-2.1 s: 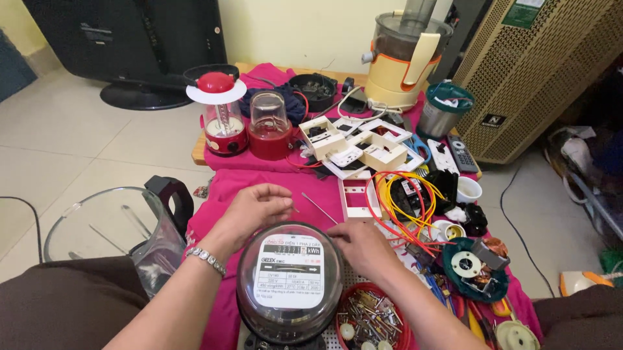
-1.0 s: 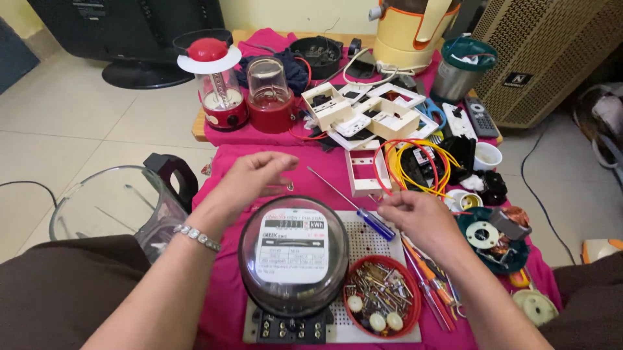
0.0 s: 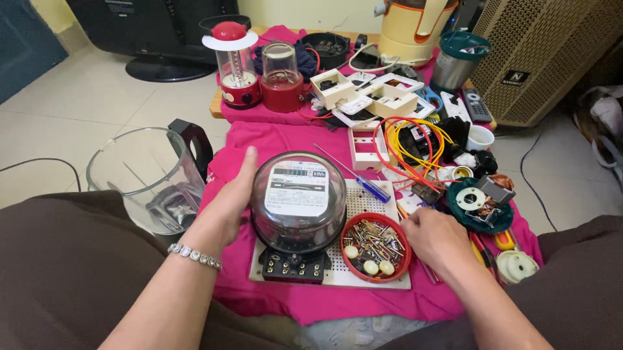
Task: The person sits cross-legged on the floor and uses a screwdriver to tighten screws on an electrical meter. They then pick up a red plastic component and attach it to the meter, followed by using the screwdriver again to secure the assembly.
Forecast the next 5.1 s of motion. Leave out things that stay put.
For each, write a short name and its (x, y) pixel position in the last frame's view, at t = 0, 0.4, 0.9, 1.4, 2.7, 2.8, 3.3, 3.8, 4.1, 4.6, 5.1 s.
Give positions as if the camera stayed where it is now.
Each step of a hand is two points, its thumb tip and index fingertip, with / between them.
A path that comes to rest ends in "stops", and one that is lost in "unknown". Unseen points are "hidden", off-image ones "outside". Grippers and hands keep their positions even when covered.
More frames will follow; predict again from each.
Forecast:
red dish of screws and gears: (375, 248) (375, 248) (372, 240) (359, 340) (364, 335) (364, 334) (365, 327) (367, 315) (386, 275) (389, 227) (389, 222)
glass-domed electric meter on perforated board: (298, 212) (301, 214) (299, 202) (313, 208) stops
left hand: (257, 139)/(253, 173) (246, 166)/(257, 196) (242, 167)/(257, 185) (240, 211)/(246, 223) (320, 317)/(319, 318) (320, 314)/(320, 314) (323, 302)/(316, 300) (300, 282)/(294, 292) (299, 288)/(292, 298) (298, 344)/(307, 346) (320, 343)/(317, 335)
right hand: (407, 224)/(409, 227) (393, 215)/(400, 234) (379, 209)/(396, 227) (371, 209)/(372, 217) (378, 301)/(370, 291) (378, 302)/(371, 292) (379, 292)/(370, 284) (385, 287)/(379, 280) (410, 259)/(409, 252) (416, 219)/(416, 212) (417, 223)/(416, 213)

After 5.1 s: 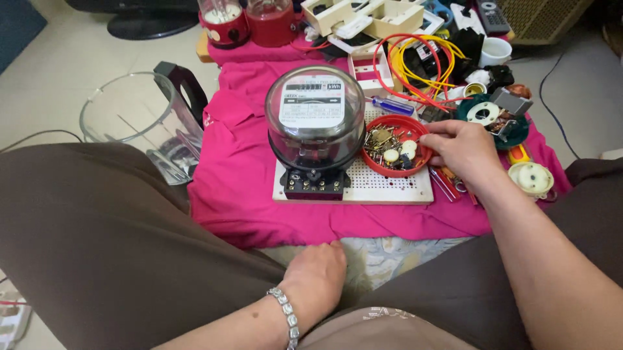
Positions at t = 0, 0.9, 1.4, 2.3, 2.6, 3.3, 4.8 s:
red dish of screws and gears: (395, 146) (399, 142) (404, 143) (417, 145) (403, 144) stops
left hand: (331, 264)/(328, 259) (383, 304)/(386, 305) (373, 289)/(371, 293) (395, 124)/(421, 118) (353, 266)/(355, 265) (401, 286)/(380, 303) (412, 170)/(413, 143)
right hand: (425, 141)/(424, 133) (423, 140)/(423, 132) (430, 121)/(428, 136) (431, 118)/(428, 129) (427, 123)/(423, 136) (425, 122)/(427, 139) (426, 117)/(429, 126)

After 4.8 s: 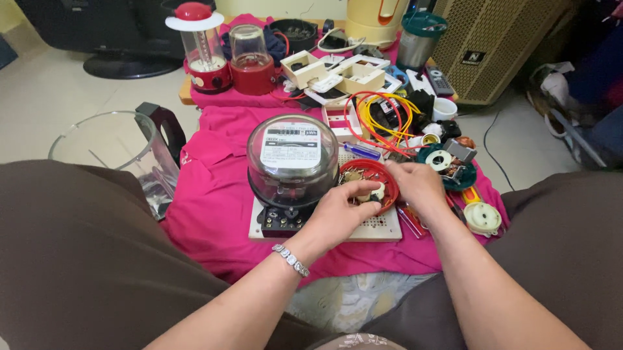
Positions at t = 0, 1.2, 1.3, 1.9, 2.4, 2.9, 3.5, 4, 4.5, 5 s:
blue-handled screwdriver: (350, 148) (357, 136) (371, 133) (442, 160) (380, 147) (365, 138) (345, 142) (338, 144) (342, 143) (347, 141)
left hand: (378, 210)/(378, 186) (377, 225)/(384, 207) (377, 226)/(384, 209) (368, 191)/(372, 171) (262, 132)/(252, 130) (261, 136)/(254, 132) (264, 136)/(254, 132) (263, 136)/(255, 132) (264, 136)/(255, 133) (259, 143)/(258, 133)
right hand: (388, 164)/(391, 172) (386, 135)/(382, 125) (402, 126)/(398, 117) (492, 118)/(476, 125) (395, 108)/(396, 109) (374, 102)/(372, 113) (347, 110)/(349, 126) (340, 118)/(342, 126) (342, 120)/(345, 128) (347, 126)/(351, 120)

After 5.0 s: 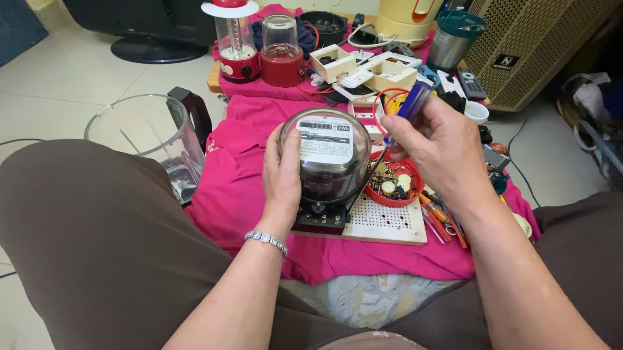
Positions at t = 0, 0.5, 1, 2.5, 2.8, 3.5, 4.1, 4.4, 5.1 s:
blue-handled screwdriver: (390, 140) (408, 138) (386, 144) (523, 108) (470, 158) (429, 180) (436, 194) stops
left hand: (293, 136)/(289, 125) (291, 137)/(287, 127) (291, 138)/(288, 128) (335, 149)/(337, 129) (336, 150)/(339, 131) (279, 129)/(275, 115) (280, 135)/(288, 154) (264, 144)/(278, 156) (261, 152)/(273, 166)
right hand: (390, 124)/(392, 118) (411, 120)/(413, 120) (385, 126)/(386, 119) (546, 97)/(548, 91) (478, 166)/(480, 145) (445, 193)/(437, 188) (411, 218)/(412, 207) (401, 220)/(401, 210) (403, 208)/(400, 199)

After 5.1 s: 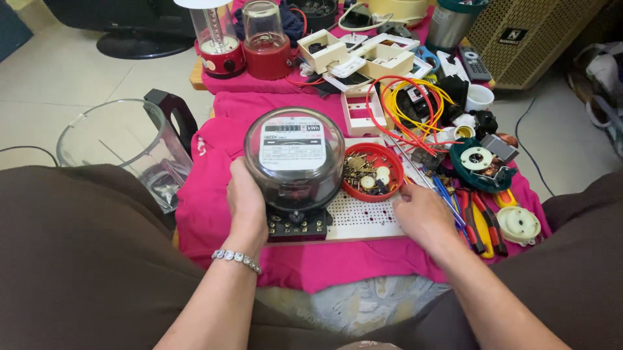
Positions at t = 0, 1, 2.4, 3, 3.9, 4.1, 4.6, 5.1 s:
red-handled screwdriver: hidden (454, 144) (376, 140) (344, 145) (327, 133) (322, 153) (329, 145) (332, 136)
glass-domed electric meter on perforated board: (294, 169) (284, 159) stops
left hand: (244, 152)/(261, 164) (239, 155)/(266, 163) (242, 146)/(255, 137) (243, 149)/(254, 136) (337, 168)/(331, 163) (336, 168)/(332, 165) (339, 169)/(333, 164) (344, 173)/(333, 171)
right hand: (399, 203)/(398, 194) (472, 156)/(456, 141) (364, 137)/(370, 139) (341, 161)/(340, 152) (334, 63)/(317, 66) (338, 50)/(312, 105) (294, 99)/(314, 77) (320, 133)/(317, 102)

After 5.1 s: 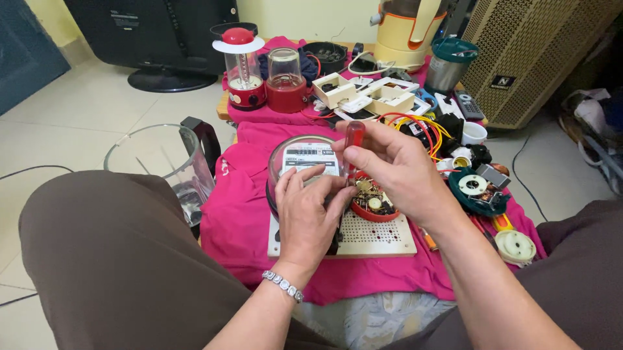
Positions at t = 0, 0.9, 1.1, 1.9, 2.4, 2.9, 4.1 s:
left hand: (358, 189)/(347, 187) (359, 189)/(349, 187) (360, 190)/(349, 189) (348, 186)/(345, 179) (356, 189)/(345, 183) (353, 182)/(343, 179) (358, 183)/(347, 167)
right hand: (340, 153)/(337, 128) (346, 165)/(348, 137) (344, 171)/(358, 136) (343, 170)/(344, 144) (349, 166)/(347, 147) (349, 166)/(353, 145) (349, 163)/(347, 139)

